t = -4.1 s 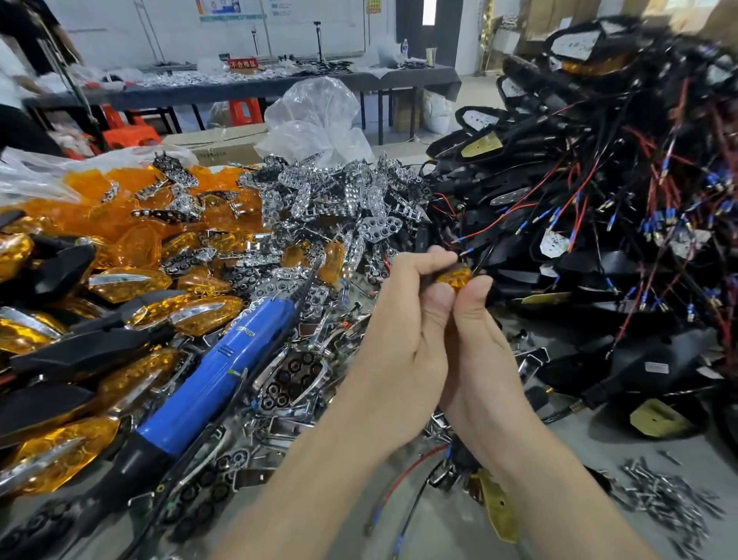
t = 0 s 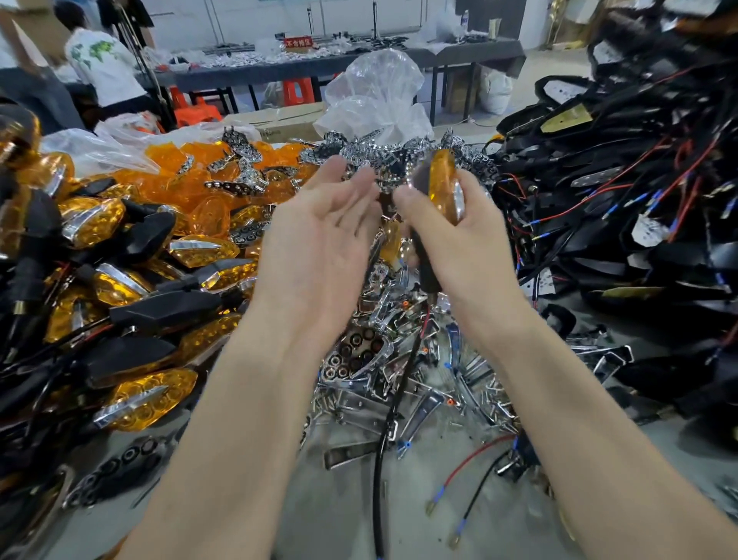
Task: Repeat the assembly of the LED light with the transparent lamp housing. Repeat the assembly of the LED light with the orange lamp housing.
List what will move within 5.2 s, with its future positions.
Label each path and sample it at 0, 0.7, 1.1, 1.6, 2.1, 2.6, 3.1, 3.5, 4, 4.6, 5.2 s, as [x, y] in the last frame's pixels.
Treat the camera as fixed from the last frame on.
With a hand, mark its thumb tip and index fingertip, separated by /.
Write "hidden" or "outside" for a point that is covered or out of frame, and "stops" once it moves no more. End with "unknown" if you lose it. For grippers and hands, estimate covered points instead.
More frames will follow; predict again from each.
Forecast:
black turn signal with orange lens: [438, 208] [444, 219] [455, 241] [461, 260] [467, 256] [478, 259] [463, 261] [444, 265] [457, 259] [458, 270] [453, 273]
blue electric screwdriver: hidden [261, 345] [261, 345] [261, 345] [261, 345] [261, 345] [261, 345] [261, 345] [261, 345] [300, 318] [290, 300]
left hand: [352, 192]/[349, 160] [321, 460]/[333, 410] [356, 375]/[356, 363] [343, 257]/[379, 246] [404, 202]/[434, 191] [428, 211]/[438, 190] [455, 239]/[464, 235] [443, 230]/[450, 230] [415, 211]/[423, 184] [319, 342]/[288, 309] [299, 314]/[285, 265]
right hand: [394, 192]/[405, 193] [436, 167]/[432, 174] [462, 184]/[419, 191] [457, 201]/[441, 221] [464, 183]/[454, 218] [475, 190]/[464, 222] [461, 197]/[450, 228] [448, 204]/[440, 233] [470, 197]/[456, 219] [472, 214]/[460, 236] [465, 223]/[455, 242]

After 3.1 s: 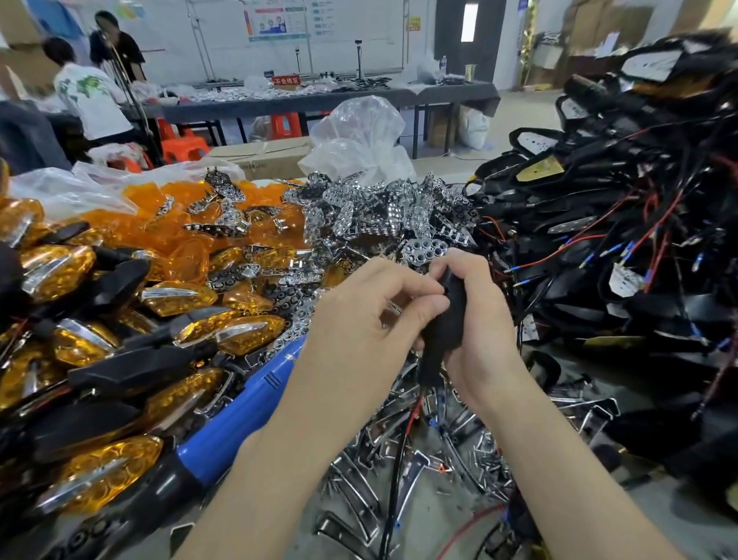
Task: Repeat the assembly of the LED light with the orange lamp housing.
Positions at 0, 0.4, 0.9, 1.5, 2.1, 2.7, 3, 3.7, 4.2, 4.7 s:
black turn signal with orange lens: [445, 321] [427, 323] [440, 313] [442, 322] [437, 325] [435, 325] [436, 322] [430, 326] [403, 337] [390, 341]
blue electric screwdriver: [236, 425] [236, 425] [236, 425] [279, 377] [268, 357] [263, 405] [269, 388] [161, 217] [196, 253] [211, 268]
left hand: [437, 299]/[446, 297] [425, 289]/[431, 291] [396, 271]/[403, 241] [300, 397]/[267, 361] [279, 369]/[265, 317] [376, 497]/[360, 421] [299, 441]/[281, 367] [205, 210]/[170, 207] [187, 197]/[191, 212] [207, 222]/[209, 232]
right hand: [441, 258]/[431, 287] [429, 261]/[422, 291] [450, 252]/[438, 274] [454, 266]/[442, 288] [447, 274]/[437, 295] [449, 268]/[437, 289] [451, 267]/[439, 287] [445, 269]/[431, 289] [410, 270]/[397, 301] [399, 279]/[381, 309]

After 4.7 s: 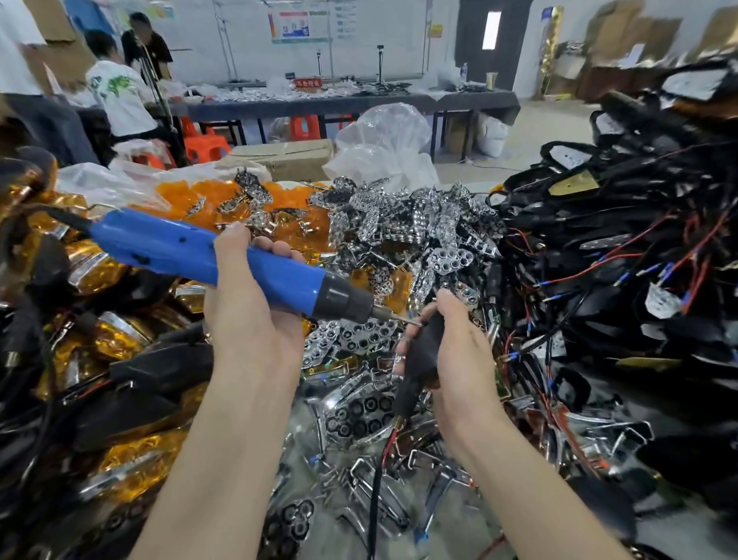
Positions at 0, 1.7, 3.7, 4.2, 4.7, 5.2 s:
blue electric screwdriver: [251, 271] hidden [272, 289] stops

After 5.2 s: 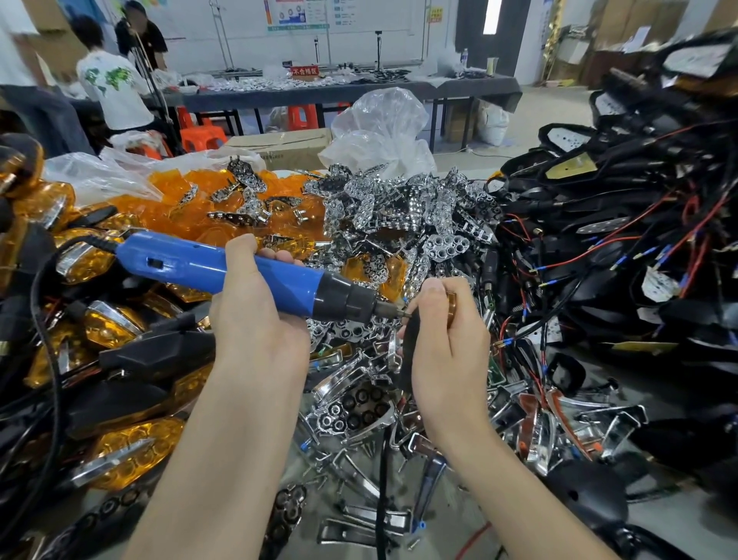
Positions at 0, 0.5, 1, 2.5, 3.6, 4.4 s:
black turn signal with orange lens: [412, 341] [439, 322] [432, 318] hidden hidden hidden
blue electric screwdriver: [259, 278] [239, 283] [322, 309] hidden [315, 315] [315, 315]
left hand: [266, 235]/[258, 248] [245, 232]/[239, 251] [310, 272]/[310, 269] unknown
right hand: [431, 280]/[412, 308] [459, 262]/[433, 286] [462, 258]/[440, 277] outside [262, 283]/[242, 268] [476, 253]/[456, 240]

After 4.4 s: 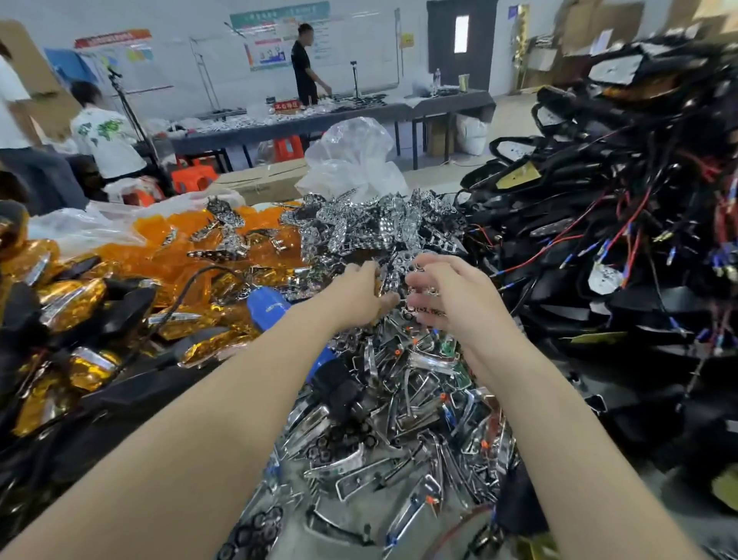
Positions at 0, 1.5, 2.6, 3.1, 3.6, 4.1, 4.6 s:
chrome reflector with round holes: hidden [414, 272] [270, 295] [380, 350] [370, 360] [352, 346] [398, 333]
black lamp base with LED board and wires: [517, 499] [517, 499] [517, 499] [517, 499] [535, 486] [525, 339] [544, 169]
loose orange lens: hidden [402, 317] [364, 380] [408, 409] stops
left hand: [398, 296]/[374, 266] [409, 278]/[396, 299] [260, 288]/[273, 293] [372, 348]/[376, 343] [368, 360]/[386, 357] [359, 350]/[366, 340] [419, 336]/[447, 327]
right hand: [431, 268]/[411, 258] [421, 282]/[426, 271] [353, 336]/[354, 319] [497, 390]/[493, 370] [528, 502]/[514, 439] [540, 344]/[523, 327] [589, 133]/[492, 193]

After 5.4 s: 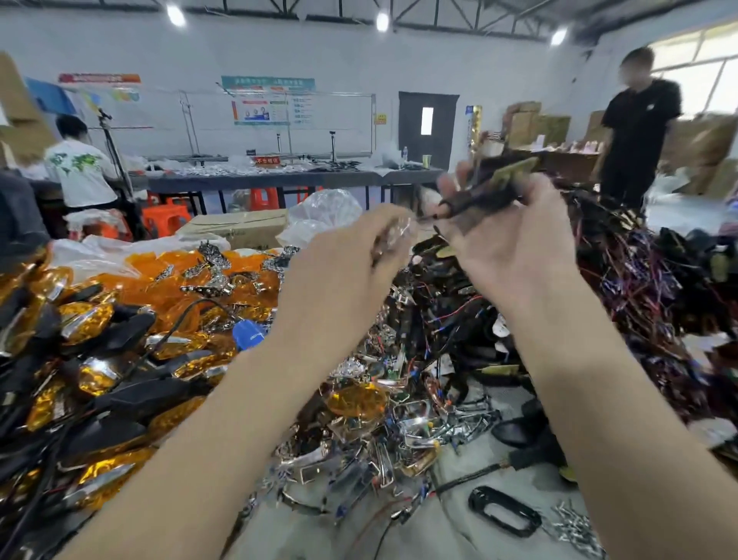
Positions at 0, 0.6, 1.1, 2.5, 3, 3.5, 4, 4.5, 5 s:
chrome reflector with round holes: [392, 238] [308, 421] [296, 412] [331, 377] [323, 388] [301, 395] [294, 387] stops
black lamp base with LED board and wires: [490, 191] [374, 369] [379, 357] [376, 352] [376, 371] stops
left hand: [417, 224]/[417, 226] [307, 449]/[314, 405] [311, 416]/[316, 406] [354, 367]/[345, 397] [335, 389]/[344, 364] [306, 397]/[315, 385] [311, 386]/[317, 390] [307, 383]/[318, 385] [308, 386]/[322, 383]
right hand: [502, 170]/[468, 165] [386, 354]/[374, 341] [372, 365]/[367, 345] [381, 364]/[389, 360] [386, 366]/[378, 355] [398, 358]/[380, 349] stops

